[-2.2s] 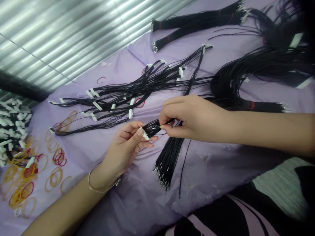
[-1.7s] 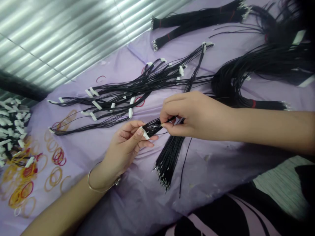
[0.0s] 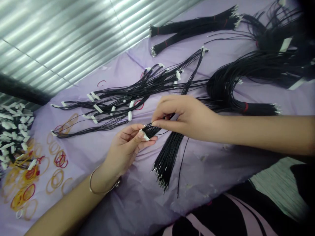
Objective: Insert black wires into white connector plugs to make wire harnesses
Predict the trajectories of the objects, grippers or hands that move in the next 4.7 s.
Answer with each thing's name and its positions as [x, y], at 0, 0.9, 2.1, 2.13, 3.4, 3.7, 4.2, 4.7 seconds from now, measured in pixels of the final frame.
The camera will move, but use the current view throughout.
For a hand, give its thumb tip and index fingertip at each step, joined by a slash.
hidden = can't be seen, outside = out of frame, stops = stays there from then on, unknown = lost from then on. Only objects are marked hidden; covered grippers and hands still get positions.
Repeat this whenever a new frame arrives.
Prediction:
black wire harness with white connectors: [186, 90] [183, 99] [173, 107] [173, 107] [183, 90] stops
left hand: [147, 132]/[146, 128] [150, 136]/[151, 133] [140, 126]/[143, 123] [140, 126]/[142, 123] [142, 129]/[144, 125] stops
right hand: [155, 125]/[155, 125] [160, 135]/[163, 138] [166, 158]/[165, 157] [166, 157]/[165, 158] [161, 121]/[161, 121] stops

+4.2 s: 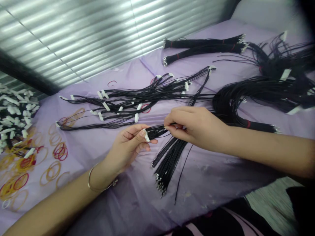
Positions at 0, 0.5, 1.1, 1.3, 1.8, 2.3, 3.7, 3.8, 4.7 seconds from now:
black wire harness with white connectors: [192, 102] [192, 102] [192, 104] [192, 104] [193, 106] [191, 108] [194, 103] [194, 103] [193, 105]
right hand: [169, 127]/[170, 128] [168, 127]/[169, 127] [164, 129]/[164, 128] [162, 131]/[162, 129] [161, 134]/[161, 134] [158, 136]/[161, 139] [166, 129]/[169, 131] [166, 129]/[169, 132] [163, 132]/[165, 132]

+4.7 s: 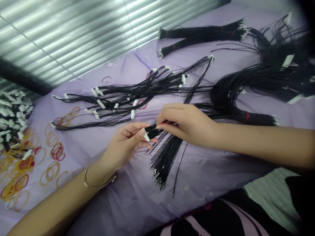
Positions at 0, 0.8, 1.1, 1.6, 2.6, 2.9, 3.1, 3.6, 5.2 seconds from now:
black wire harness with white connectors: [188, 98] [188, 99] [194, 89] [192, 96] [191, 97] [191, 96] [191, 96] [184, 113] [304, 32]
left hand: [147, 131]/[150, 127] [147, 132]/[150, 128] [147, 130]/[149, 126] [148, 131]/[150, 126] [147, 130]/[150, 126] [148, 131]/[150, 127] [149, 131]/[150, 127] [149, 147]/[153, 141] [164, 170]/[167, 138]
right hand: [158, 127]/[161, 128] [156, 128]/[157, 127] [160, 123]/[159, 123] [160, 120]/[161, 122] [156, 128]/[157, 126] [155, 127]/[157, 127] [153, 131]/[155, 130] [181, 92]/[173, 95] outside/[286, 31]

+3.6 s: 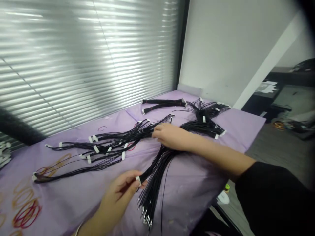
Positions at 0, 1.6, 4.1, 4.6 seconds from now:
black wire harness with white connectors: [160, 151] [201, 111] hidden hidden
left hand: [139, 179]/[142, 175] [152, 203]/[153, 172] [119, 162]/[130, 160] [135, 178]/[141, 167]
right hand: [157, 138]/[153, 139] [203, 107]/[196, 109] [160, 136]/[158, 131] [151, 193]/[148, 193]

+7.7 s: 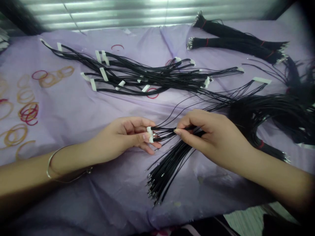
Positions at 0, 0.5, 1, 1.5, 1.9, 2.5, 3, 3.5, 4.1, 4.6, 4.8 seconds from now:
black wire harness with white connectors: [207, 107] [207, 106] [208, 107] [209, 108] [209, 108] [209, 108] [210, 108] stops
small bunch of black metal-tipped wires: [194, 131] [193, 135] [192, 135] [193, 134] [192, 134] [190, 137] stops
right hand: [179, 131]/[181, 134] [181, 134]/[182, 137] [180, 135]/[181, 140] [179, 134]/[180, 139] [178, 134]/[182, 140] [173, 139]/[173, 137] [174, 138]/[174, 138] [176, 139]/[178, 144] stops

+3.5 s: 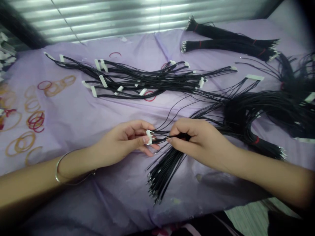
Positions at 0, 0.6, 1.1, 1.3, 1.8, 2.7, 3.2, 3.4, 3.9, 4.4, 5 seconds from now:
right hand: [173, 140]/[175, 144] [175, 141]/[175, 145] [174, 141]/[174, 145] [174, 142]/[174, 145] [173, 143]/[171, 145] [174, 142]/[173, 145] [173, 143]/[172, 146] [172, 142]/[171, 144] [172, 138]/[170, 139] [169, 143]/[167, 141] [169, 140]/[171, 144]

